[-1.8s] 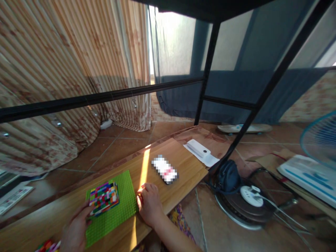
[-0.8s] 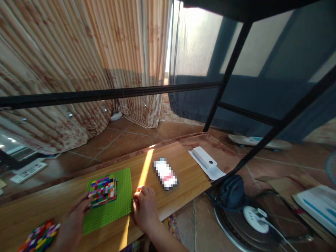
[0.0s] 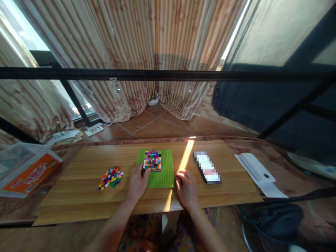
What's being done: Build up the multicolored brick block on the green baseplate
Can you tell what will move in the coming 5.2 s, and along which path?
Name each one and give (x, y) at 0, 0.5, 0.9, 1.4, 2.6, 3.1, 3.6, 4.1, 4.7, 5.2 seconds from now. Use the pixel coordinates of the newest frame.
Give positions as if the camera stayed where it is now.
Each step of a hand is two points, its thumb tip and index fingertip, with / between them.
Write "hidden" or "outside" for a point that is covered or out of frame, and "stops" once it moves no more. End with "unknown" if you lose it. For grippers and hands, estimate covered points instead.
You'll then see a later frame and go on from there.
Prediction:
small white brick: (145, 165) (145, 174) (146, 173) (146, 173) (146, 173) (146, 173) hidden hidden hidden hidden
small pale pink brick: (122, 173) (122, 173) (122, 173) (122, 173) (125, 173) (127, 174) (143, 172) (146, 171) stops
left hand: (150, 169)/(148, 165) (149, 183)/(147, 172) (132, 183)/(134, 177) (109, 190)/(112, 189) (123, 173)/(126, 174) (126, 175)/(128, 176) (142, 175)/(144, 176) (146, 174)/(146, 173) stops

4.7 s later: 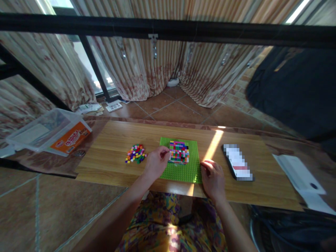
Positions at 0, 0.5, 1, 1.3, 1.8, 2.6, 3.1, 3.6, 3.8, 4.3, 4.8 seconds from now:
small red brick: hidden hidden hidden hidden hidden (141, 158) (143, 158) (156, 160) (164, 157) (169, 156) (172, 155)
left hand: (169, 154)/(170, 154) (171, 153)/(170, 153) (171, 153)/(170, 154) (163, 152)/(164, 154) (135, 165)/(137, 162) (143, 161)/(144, 159) (146, 160)/(146, 158) (157, 160)/(158, 160) (163, 159)/(166, 156) (168, 159)/(170, 158) (171, 156)/(173, 156)

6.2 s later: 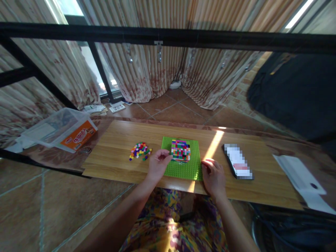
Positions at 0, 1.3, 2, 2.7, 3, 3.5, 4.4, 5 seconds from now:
small green brick: (151, 150) (166, 156) (176, 152) (175, 151) (175, 151) (176, 152) (176, 152) hidden
left hand: (170, 156)/(169, 154) (166, 157)/(166, 159) (176, 155)/(177, 156) (174, 154)/(176, 153) (173, 154)/(176, 153) (174, 154)/(177, 156) (174, 153)/(175, 153) (155, 159)/(156, 158)

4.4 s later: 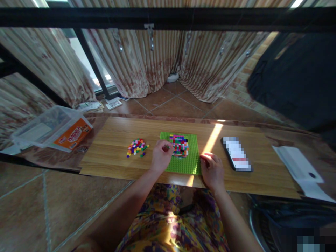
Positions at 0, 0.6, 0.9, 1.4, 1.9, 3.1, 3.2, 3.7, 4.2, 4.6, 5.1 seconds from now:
small dark blue brick: (143, 155) (143, 156) (142, 156) (142, 156) (174, 147) (176, 147) (175, 146) (173, 144) (173, 146) hidden hidden
left hand: (172, 149)/(172, 149) (152, 156)/(154, 154) (139, 159)/(142, 156) (143, 156)/(145, 156) (173, 150)/(177, 152) (174, 151)/(178, 148) (174, 151)/(177, 148) (172, 147)/(173, 144) (172, 146)/(172, 145) (154, 151)/(155, 150) (144, 154)/(145, 154)

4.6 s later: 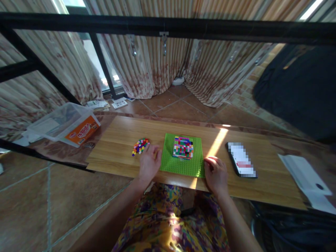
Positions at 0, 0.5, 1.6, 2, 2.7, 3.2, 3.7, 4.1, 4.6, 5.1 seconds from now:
small dark green brick: (149, 153) (148, 153) (181, 150) (183, 149) (183, 148) (182, 149) (182, 149) (180, 149) hidden hidden
small toy brick: hidden hidden hidden hidden hidden hidden hidden hidden (151, 142) (166, 146)
left hand: (160, 151)/(160, 150) (149, 153)/(150, 153) (181, 153)/(184, 153) (182, 154)/(185, 153) (182, 151)/(184, 152) (181, 152)/(183, 152) (180, 150)/(182, 152) (179, 152)/(181, 151) (155, 147)/(157, 148) (165, 147)/(168, 149)

